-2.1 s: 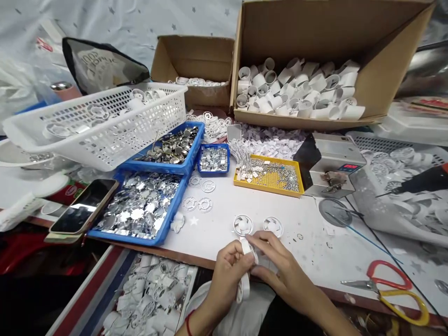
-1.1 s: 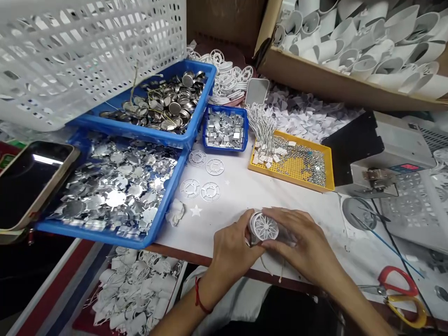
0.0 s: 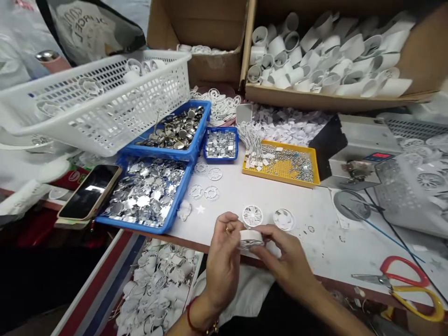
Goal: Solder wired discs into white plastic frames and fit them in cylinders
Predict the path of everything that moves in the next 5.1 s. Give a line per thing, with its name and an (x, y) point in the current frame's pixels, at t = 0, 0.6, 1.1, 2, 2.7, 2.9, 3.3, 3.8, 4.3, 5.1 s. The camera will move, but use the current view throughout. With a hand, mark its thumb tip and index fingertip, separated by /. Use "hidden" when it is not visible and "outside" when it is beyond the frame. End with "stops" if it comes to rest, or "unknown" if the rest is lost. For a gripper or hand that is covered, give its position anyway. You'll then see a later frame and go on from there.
white plastic cylinder housing: (252, 217) (252, 217) (278, 214) hidden (264, 236) (263, 230) (263, 230) (263, 230) (263, 230) (250, 196)
white spoked round cap: (251, 240) (307, 254) (295, 216) (284, 216) hidden hidden hidden hidden hidden hidden
notched shiny metal disc: hidden hidden hidden hidden hidden hidden hidden (276, 233) (284, 210) (288, 215)
left hand: (237, 228)/(233, 220) (306, 244)/(307, 254) (288, 221)/(280, 203) (274, 226)/(269, 195) (266, 256)/(259, 220) (172, 203)/(171, 198) (146, 194)/(150, 201) (268, 226)/(281, 235) (275, 217)/(278, 201) (253, 203)/(243, 191)
right hand: (255, 247)/(251, 233) (310, 273)/(301, 234) (296, 222)/(294, 202) (283, 224)/(282, 206) unknown

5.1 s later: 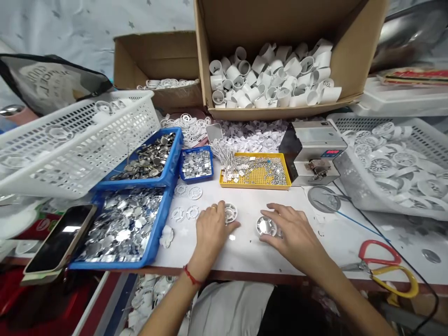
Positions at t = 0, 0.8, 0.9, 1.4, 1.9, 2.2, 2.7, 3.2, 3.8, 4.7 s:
white plastic cylinder housing: (229, 214) (238, 252) (238, 252) (233, 250) (236, 241) (237, 239) (237, 239) (234, 237) hidden hidden
white plastic cylinder housing: (266, 227) (266, 253) (266, 253) (266, 253) (266, 245) (266, 240) (266, 234) (262, 229) (265, 227) (265, 226)
notched shiny metal disc: (265, 225) (266, 250) (266, 250) (266, 250) (266, 242) (265, 239) (265, 233) (263, 227) (265, 227) (266, 226)
notched shiny metal disc: hidden hidden (138, 229) (184, 253) (248, 257) (238, 237) (238, 238) (234, 236) hidden hidden
thin blue brush: (358, 223) (358, 223) (358, 223) (358, 223) (358, 223) (358, 223) (358, 223) (358, 223) (356, 205) (365, 205)
left hand: (235, 219)/(224, 208) (138, 236)/(141, 227) (141, 237)/(145, 226) (180, 244)/(186, 235) (242, 273)/(225, 222) (242, 247)/(234, 222) (242, 245)/(239, 235) (241, 246)/(231, 223) (268, 234)/(267, 214) (268, 232)/(266, 213)
right hand: (263, 233)/(260, 212) (286, 271)/(281, 254) (281, 272)/(276, 261) (241, 276)/(238, 249) (250, 259)/(247, 254) (243, 239)/(241, 236) (258, 247)/(253, 216) (339, 218)/(342, 208) (359, 204)/(346, 203) (364, 202)/(352, 207)

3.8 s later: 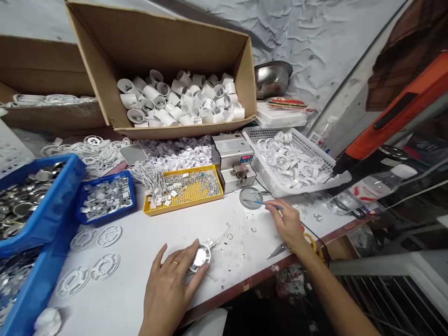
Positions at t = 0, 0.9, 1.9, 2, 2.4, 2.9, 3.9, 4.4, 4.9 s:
white plastic cylinder housing: (201, 257) (201, 255) (203, 266) (203, 266) (203, 266) (208, 261) (211, 259) (210, 255) (212, 263)
notched shiny metal disc: (201, 256) (201, 254) (202, 264) (202, 264) (202, 264) (208, 259) (211, 257) (210, 254) (212, 263)
thin blue brush: (270, 204) (274, 203) (234, 251) (233, 251) (227, 247) (209, 251) (226, 245) (270, 195) (266, 201)
left hand: (203, 263)/(200, 240) (203, 261)/(199, 239) (212, 276)/(198, 252) (212, 276)/(199, 251) (210, 276)/(202, 249) (214, 273)/(207, 247) (217, 270)/(209, 244) (214, 263)/(208, 241) (188, 280)/(179, 254)
right hand: (270, 204)/(264, 205) (273, 201)/(269, 207) (239, 244)/(231, 256) (238, 244)/(230, 256) (230, 236)/(228, 250) (205, 247)/(214, 255) (219, 241)/(223, 252) (268, 193)/(265, 198) (263, 200)/(261, 207)

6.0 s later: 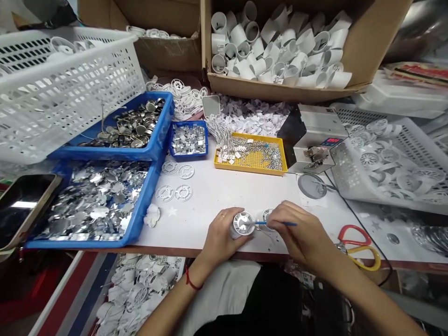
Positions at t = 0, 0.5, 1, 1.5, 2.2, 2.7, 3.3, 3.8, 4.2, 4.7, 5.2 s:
thin blue brush: (273, 223) (264, 222) (272, 224) (330, 217) hidden hidden (321, 196) stops
flat white plastic ring frame: (183, 193) (183, 193) (183, 193) (183, 193) (196, 194) (204, 195) (203, 196) (206, 198) (212, 197) stops
small square metal plate: hidden hidden hidden hidden hidden hidden hidden (196, 187) (209, 196) stops
left hand: (250, 233)/(244, 212) (250, 233)/(246, 212) (251, 232)/(246, 211) (250, 231)/(245, 211) (200, 203)/(195, 184) (209, 201)/(207, 187) (210, 202)/(200, 187) (212, 207)/(198, 191) (220, 205)/(205, 202) (220, 201)/(209, 195) (222, 201)/(209, 197)
right hand: (272, 223)/(268, 233) (266, 220)/(269, 231) (272, 224)/(277, 236) (340, 214)/(321, 217) unknown

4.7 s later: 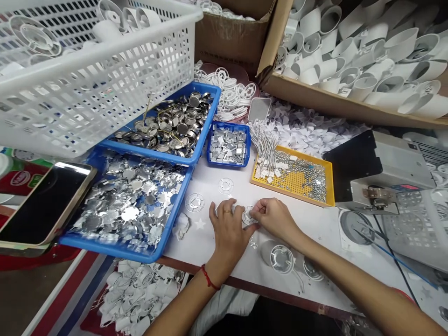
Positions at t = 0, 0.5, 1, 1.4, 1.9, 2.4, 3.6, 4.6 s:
flat white plastic ring frame: hidden hidden hidden (222, 214) (223, 224) (231, 229) (231, 222) (270, 179)
small square metal plate: hidden hidden hidden hidden (230, 190) (234, 221) hidden (253, 180)
left hand: (255, 219)/(244, 211) (257, 220)/(244, 213) (258, 224)/(244, 214) (227, 225)/(221, 203) (229, 223)/(226, 207) (236, 233)/(228, 214) (236, 226)/(228, 208) (256, 177)/(255, 165)
right hand: (253, 212)/(255, 217) (254, 214)/(254, 214) (235, 163)/(235, 162) (215, 157)/(212, 154) (230, 187)/(232, 188) (236, 221)/(236, 222) (224, 221)/(221, 208) (274, 147)/(271, 151)

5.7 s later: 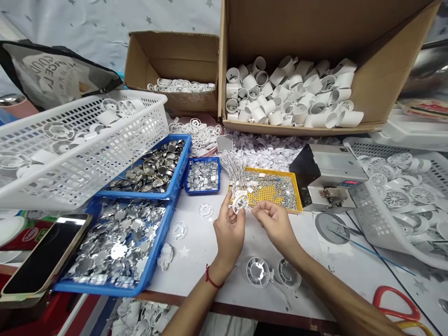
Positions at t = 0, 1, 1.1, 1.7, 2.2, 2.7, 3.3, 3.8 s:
flat white plastic ring frame: (239, 201) (261, 216) (262, 222) (243, 233) (254, 247) (250, 256) (255, 270) (258, 273)
small square metal plate: (239, 201) (262, 215) (262, 221) (242, 232) (254, 247) (250, 256) (254, 270) (257, 272)
thin white wire with connector: (249, 207) (265, 204) (267, 206) (266, 231) (268, 258) (264, 264) (268, 261) (270, 270)
left hand: (242, 209)/(230, 190) (260, 219)/(261, 210) (262, 224)/(265, 213) (257, 241)/(246, 220) (266, 255)/(262, 232) (259, 262)/(257, 240) (268, 282)/(258, 255) (269, 284)/(261, 260)
right hand: (253, 209)/(255, 213) (260, 191)/(263, 199) (263, 190)/(265, 198) (280, 224)/(282, 208) (269, 276)/(267, 279) (266, 271)/(263, 273) (265, 269)/(262, 261) (278, 291)/(272, 264)

